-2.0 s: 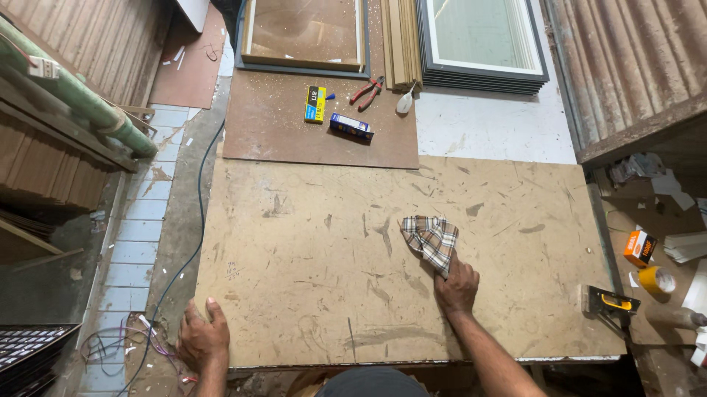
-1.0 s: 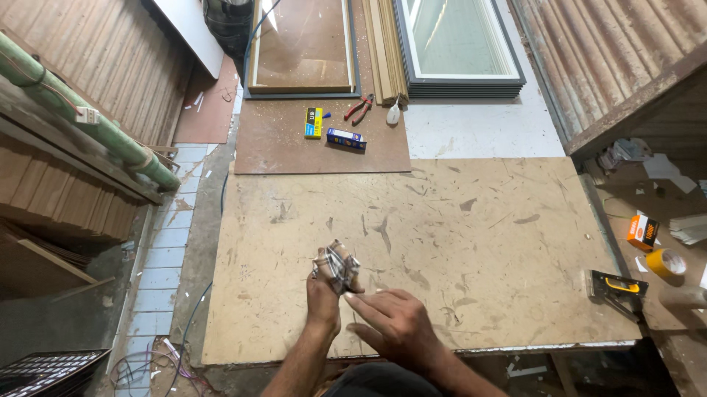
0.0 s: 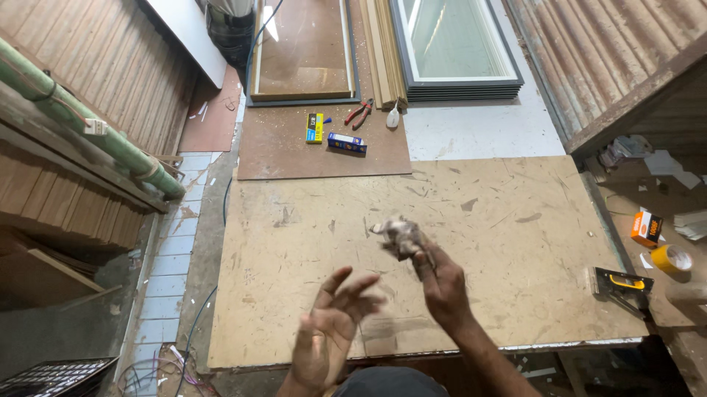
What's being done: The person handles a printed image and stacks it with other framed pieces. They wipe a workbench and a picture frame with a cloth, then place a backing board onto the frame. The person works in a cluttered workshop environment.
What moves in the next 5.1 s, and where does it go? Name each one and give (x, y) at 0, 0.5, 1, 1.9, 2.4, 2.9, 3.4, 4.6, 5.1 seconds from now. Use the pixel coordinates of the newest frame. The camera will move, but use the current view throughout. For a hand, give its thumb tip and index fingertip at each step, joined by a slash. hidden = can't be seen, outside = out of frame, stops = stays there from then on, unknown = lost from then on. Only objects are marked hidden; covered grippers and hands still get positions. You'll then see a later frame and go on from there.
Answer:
plaid cloth: (400, 237) (405, 308) (404, 284) (453, 286) (465, 282) (505, 298) (539, 253) (373, 152) (481, 253)
long glazed picture frame: (302, 44) (302, 44) (302, 44) (302, 44) (302, 44) (302, 44) (302, 44) (242, 192) (315, 240)
left hand: (309, 318)/(354, 266) (361, 290)/(366, 278) (354, 318)/(345, 296) (313, 328)/(303, 305) (320, 298)/(303, 287) (364, 294)/(348, 281) (350, 254)/(336, 237) (138, 278)/(129, 274) (208, 340)/(181, 321)
right hand: (418, 256)/(409, 240) (430, 286)/(405, 284) (414, 293)/(399, 271) (449, 300)/(454, 271) (462, 282)/(458, 270) (515, 298)/(499, 294) (571, 261)/(541, 242) (383, 139)/(378, 141) (490, 257)/(486, 252)

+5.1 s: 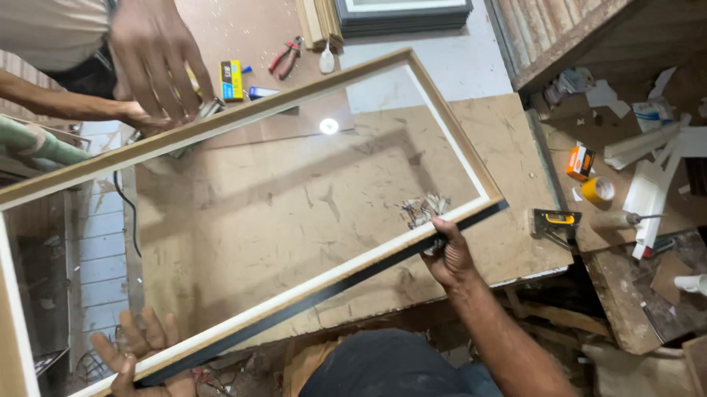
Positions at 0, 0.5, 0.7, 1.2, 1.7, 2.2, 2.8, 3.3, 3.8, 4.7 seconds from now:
plaid cloth: (426, 215) (477, 268) (466, 276) (473, 244) (469, 190) (371, 182) (240, 201) (327, 184) (196, 200) (294, 187)
long glazed picture frame: (243, 226) (354, 245) (347, 240) (341, 230) (353, 233) (358, 230) (347, 232) (329, 240) (328, 229) (308, 226)
left hand: (133, 358)/(97, 340) (252, 326)/(224, 301) (242, 316)/(241, 298) (207, 315)/(205, 326) (194, 275)/(180, 253) (192, 285)/(186, 265) (192, 286)/(182, 264) (190, 284)/(182, 262) stops
right hand: (435, 220)/(432, 213) (484, 273)/(478, 268) (475, 273)/(463, 275) (453, 265)/(468, 234) (401, 212)/(437, 189) (334, 219)/(362, 185) (230, 253)/(245, 206) (268, 219)/(311, 186) (180, 281)/(188, 223) (275, 217)/(291, 184)

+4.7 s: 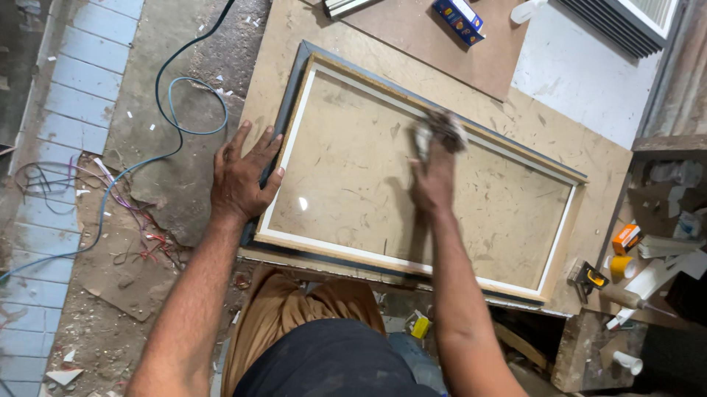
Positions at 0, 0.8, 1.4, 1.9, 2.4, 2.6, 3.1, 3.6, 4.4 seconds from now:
plaid cloth: (441, 132) (364, 128) (307, 207) (346, 94) (502, 162) (554, 187) (468, 160) (571, 187) (531, 279)
long glazed picture frame: (425, 179) (418, 185) (399, 187) (420, 185) (428, 202) (424, 200) (399, 192) (390, 185) (407, 185)
left hand: (281, 169)/(279, 139) (281, 169)/(281, 137) (282, 167)/(280, 138) (280, 171)/(280, 138) (287, 177)/(283, 144) (285, 176)/(281, 144) (281, 149)/(269, 134) (284, 125)/(270, 114) (281, 154)/(274, 131)
right hand: (406, 153)/(431, 124) (339, 202)/(352, 150) (344, 279)/(321, 235) (312, 149)/(323, 103) (469, 172)/(493, 153) (507, 167)/(530, 169) (442, 198)/(461, 161) (534, 191)/(558, 192) (472, 269)/(507, 272)

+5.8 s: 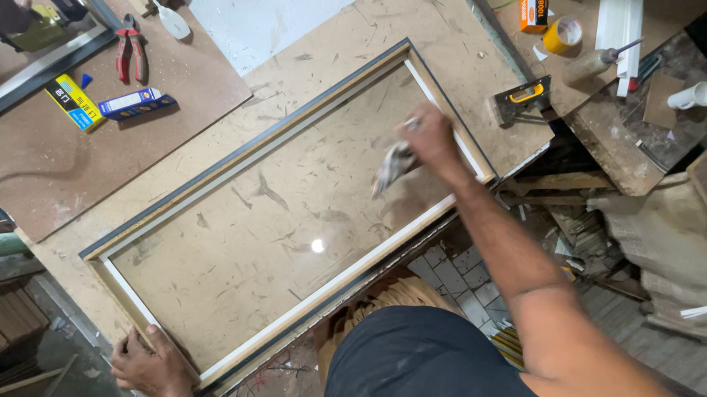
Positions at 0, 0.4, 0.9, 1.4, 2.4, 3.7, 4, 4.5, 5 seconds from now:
plaid cloth: (395, 161) (438, 132) (477, 104) (449, 138) (425, 271) (478, 188) (478, 179) (462, 170) (461, 169)
long glazed picture frame: (293, 215) (297, 210) (260, 201) (279, 237) (290, 226) (297, 209) (293, 212) (281, 222) (283, 222)
left hand: (150, 322)/(132, 328) (135, 283)/(116, 308) outside outside/(56, 385) outside (143, 343)/(146, 341) (116, 335)/(122, 336) (109, 314)/(119, 315) (106, 311)/(116, 313)
right hand: (399, 132)/(407, 125) (426, 81)/(443, 82) (509, 34)/(491, 58) (551, 111)/(495, 100) (444, 231)/(420, 231) (456, 140)/(461, 133) (456, 128)/(463, 119) (442, 119)/(451, 116) (441, 119)/(451, 116)

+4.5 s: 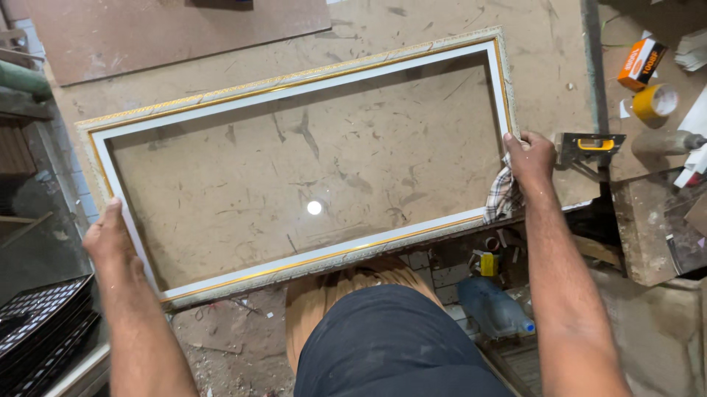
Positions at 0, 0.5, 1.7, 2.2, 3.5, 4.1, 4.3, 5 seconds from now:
plaid cloth: (502, 194) (501, 193) (489, 195) (472, 271) (400, 238) (478, 281) (499, 272) (501, 252)
long glazed picture frame: (309, 171) (311, 172) (311, 165) (317, 170) (405, 59) (400, 93) (414, 92) (385, 88)
left hand: (111, 189)/(119, 194) (109, 186)/(117, 192) (134, 194)/(98, 191) (337, 274)/(329, 254) (193, 86)/(190, 65) (237, 143)/(233, 140) (236, 148)/(235, 143) (273, 133)/(216, 89)
right hand: (506, 136)/(515, 137) (506, 136)/(515, 137) (497, 143)/(516, 131) (507, 223)/(502, 233) (409, 239)/(404, 243) (491, 252)/(492, 251) (519, 248)/(521, 246) (529, 227)/(531, 225)

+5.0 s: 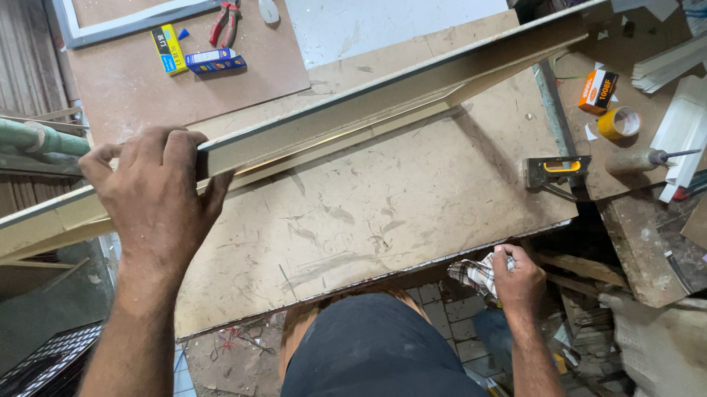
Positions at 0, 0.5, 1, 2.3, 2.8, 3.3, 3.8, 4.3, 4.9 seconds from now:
plaid cloth: (477, 275) (457, 198) (443, 124) (455, 221) (425, 286) (411, 284) (410, 283) (442, 276) (286, 135)
long glazed picture frame: (326, 138) (315, 134) (293, 120) (285, 209) (292, 205) (302, 207) (303, 205) (285, 210) (260, 220)
left hand: (239, 177)/(193, 149) (251, 159)/(194, 143) (232, 126)/(175, 108) (269, 157)/(258, 153) (268, 134)/(265, 151) (270, 137)/(268, 147) (281, 152)/(271, 140) (264, 191)/(235, 165) (305, 297)/(301, 306)
right hand: (500, 248)/(504, 246) (468, 159)/(483, 145) (452, 77)/(460, 66) (462, 182)/(485, 165) (455, 254)/(444, 258) (434, 255)/(430, 258) (432, 251)/(430, 256) (430, 246)/(435, 255) (280, 136)/(271, 126)

